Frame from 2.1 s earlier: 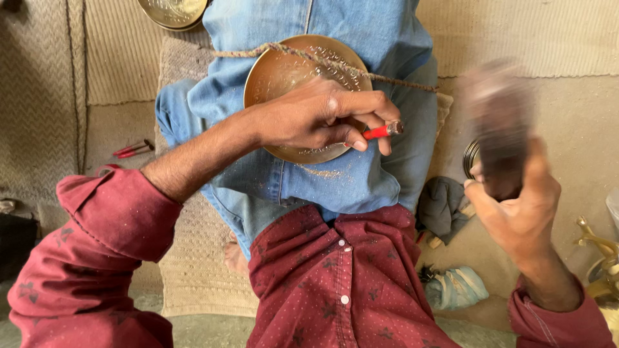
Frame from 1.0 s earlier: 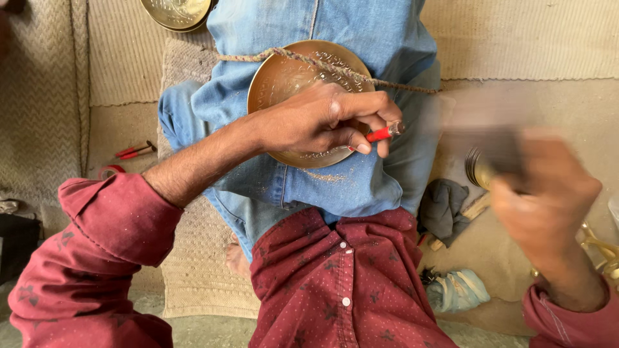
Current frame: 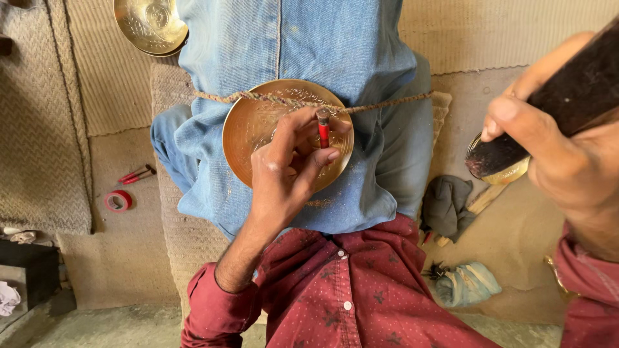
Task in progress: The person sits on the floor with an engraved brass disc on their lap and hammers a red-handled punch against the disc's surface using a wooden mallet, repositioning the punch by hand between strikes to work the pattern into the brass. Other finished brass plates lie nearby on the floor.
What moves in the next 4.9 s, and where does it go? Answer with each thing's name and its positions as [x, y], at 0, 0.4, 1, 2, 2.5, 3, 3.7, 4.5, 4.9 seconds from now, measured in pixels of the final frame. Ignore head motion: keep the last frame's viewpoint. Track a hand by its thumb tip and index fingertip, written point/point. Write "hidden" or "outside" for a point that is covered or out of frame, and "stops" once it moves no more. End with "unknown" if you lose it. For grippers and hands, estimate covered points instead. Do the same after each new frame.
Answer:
dark wooden mallet: [561, 99] [495, 53] [405, 72] [445, 48] [413, 68] [416, 63] [396, 100] [409, 72] [406, 64]
left hand: [334, 150]/[319, 110] [334, 149]/[313, 112] [336, 148]/[313, 110] [340, 143]/[325, 105] [339, 143]/[316, 104] [337, 140]/[319, 105] [336, 144]/[321, 116] [339, 137]/[315, 103] [337, 137]/[315, 106]
right hand: [488, 104]/[519, 93] [454, 105]/outside [451, 118]/[404, 40] [481, 94]/[493, 36] [474, 123]/[415, 49] [464, 116]/[422, 28] [470, 131]/[414, 56] [473, 118]/[417, 52] [482, 119]/[409, 51]

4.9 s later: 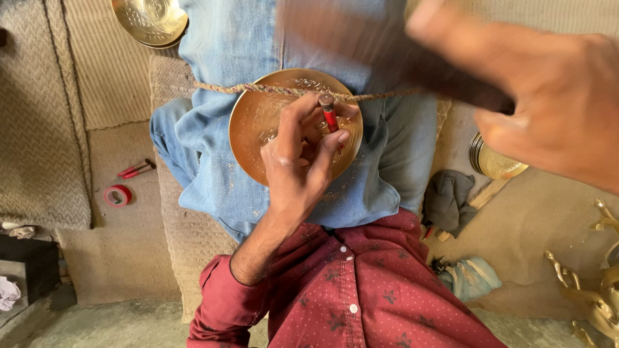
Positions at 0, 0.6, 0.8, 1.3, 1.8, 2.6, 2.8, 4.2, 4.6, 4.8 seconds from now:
red-handled metal punch: [331, 119] [333, 121] [334, 121] [301, 119] [328, 121] [353, 122] [351, 122] [302, 132] stops
dark wooden mallet: [411, 56] [420, 53] [434, 44] [401, 71] [408, 78] [456, 94] [458, 94] [395, 81] [375, 81] [379, 92]
left hand: [340, 131]/[317, 99] [342, 131]/[322, 98] [342, 134]/[323, 99] [317, 130]/[289, 107] [333, 130]/[322, 93] [348, 141]/[358, 108] [347, 139]/[357, 100] [314, 137]/[290, 115] [312, 137]/[285, 111] [312, 136]/[284, 110]
right hand: [487, 112]/[415, 41] [485, 111]/[413, 44] [484, 114]/[419, 39] [478, 111]/[422, 40] [481, 102]/[421, 49] [469, 146]/[511, 97] [459, 150]/[489, 72] [487, 104]/[427, 60] [461, 115]/[396, 44] [466, 114]/[399, 40]

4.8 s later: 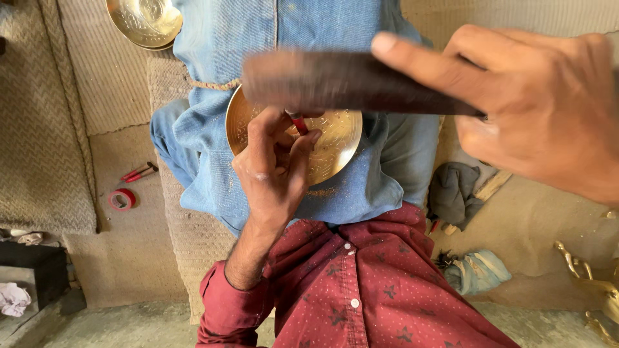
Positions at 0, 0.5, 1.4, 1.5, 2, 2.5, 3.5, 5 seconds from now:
red-handled metal punch: [300, 125] [302, 123] [297, 124] [300, 126] [309, 127] [308, 125] [315, 125] hidden
dark wooden mallet: [377, 84] [403, 48] [378, 66] [436, 35] [386, 72] [451, 36] [397, 41] [501, 121]
left hand: [312, 132]/[282, 107] [314, 131]/[287, 104] [311, 132]/[286, 107] [312, 132]/[288, 109] [321, 142]/[299, 110] [320, 139]/[291, 107] [322, 137]/[299, 107] unknown
right hand: [467, 103]/[395, 29] [470, 97]/[398, 35] [463, 97]/[402, 27] [460, 98]/[397, 30] [483, 86]/[413, 30] [455, 93]/outside [444, 102]/[396, 20] [430, 136]/[502, 92]

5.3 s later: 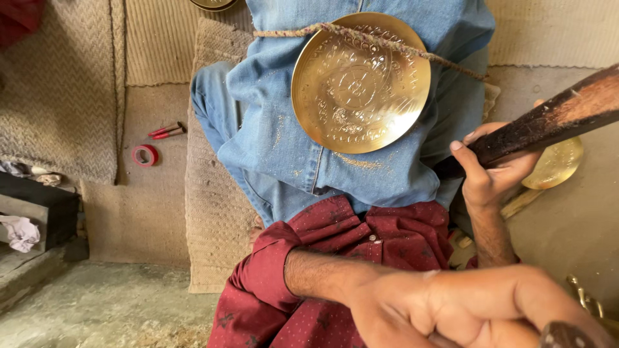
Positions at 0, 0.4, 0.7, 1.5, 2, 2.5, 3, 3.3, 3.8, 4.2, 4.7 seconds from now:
red-handled metal punch: [566, 337] [305, 99] [300, 33] [313, 21] [315, 104] [301, 109] [301, 112] [299, 121] [309, 105] [310, 105] [305, 109]
dark wooden mallet: [537, 130] [515, 84] [447, 40] [434, 55] [506, 106] [421, 72] [345, 28] [421, 71] [370, 43] [367, 44] [409, 73]
engraved brass disc: [361, 84] [361, 84] [355, 88] [349, 91] stops
left hand: outside/[550, 347] [317, 114]/[317, 84] [286, 52]/[294, 16] [301, 41]/[310, 6] [328, 112]/[302, 89] [314, 113]/[283, 95] [314, 114]/[285, 99] [317, 112]/[288, 92] [319, 110]/[295, 87] [320, 110]/[295, 88] [313, 114]/[290, 94]
right hand: [461, 143]/[537, 111] [446, 121]/[498, 80] [416, 90]/[461, 53] [402, 119]/[438, 85] [439, 135]/[469, 126] [449, 118]/[479, 41] [469, 85]/outside [475, 86]/[386, 14] [473, 88]/outside [484, 91]/[396, 13] [487, 88]/[398, 25]

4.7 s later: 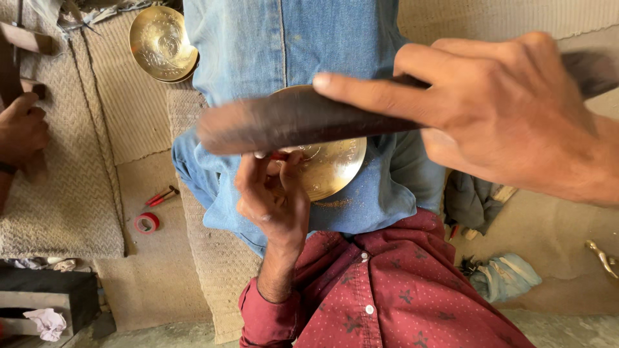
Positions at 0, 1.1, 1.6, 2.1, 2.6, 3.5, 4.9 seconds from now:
red-handled metal punch: [278, 156] [286, 147] [289, 149] [291, 149] [253, 156] [339, 142] [339, 140]
dark wooden mallet: [358, 112] [339, 82] [374, 107] [370, 107] [368, 109] [545, 112] [409, 110]
left hand: [288, 156]/[259, 148] [293, 153]/[273, 135] [293, 155]/[277, 134] [295, 156]/[285, 141] [281, 157]/[247, 149] [337, 165]/[337, 121] [342, 161]/[335, 120]
right hand: [434, 107]/[332, 78] [433, 122]/[350, 67] [432, 112]/[359, 54] [443, 103]/[359, 69] [429, 116]/[373, 75] [460, 152]/[536, 91] [454, 146]/[442, 71]

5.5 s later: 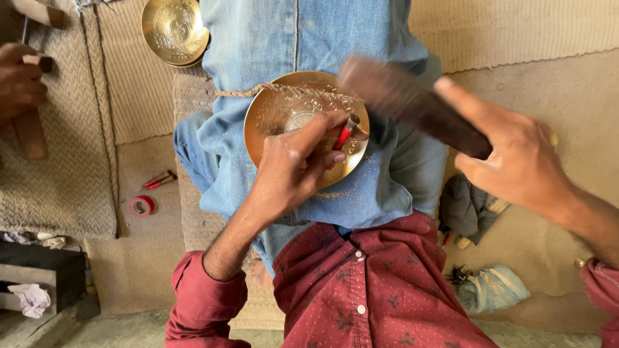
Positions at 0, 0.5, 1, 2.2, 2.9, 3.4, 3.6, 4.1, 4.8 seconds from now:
red-handled metal punch: [344, 135] [347, 136] [344, 132] [347, 133] [346, 131] [345, 132] [346, 133] [299, 144] [303, 151]
dark wooden mallet: [421, 108] [534, 81] [421, 102] [437, 96] [458, 71] [418, 103] [418, 102] [423, 66] [412, 30]
left hand: [343, 157]/[342, 115] [344, 157]/[345, 114] [342, 154]/[340, 112] [346, 156]/[343, 114] [346, 150]/[340, 113] [348, 153]/[342, 112] [347, 153]/[342, 112] [316, 149]/[283, 127] [316, 158]/[287, 135]
right hand: [463, 150]/[455, 74] [470, 137]/[546, 50] [460, 149]/[462, 67] [467, 138]/[481, 61] [462, 144]/[464, 54] [467, 140]/[461, 57] [471, 140]/[456, 63] [453, 135]/[461, 48] [428, 107]/[361, 37]

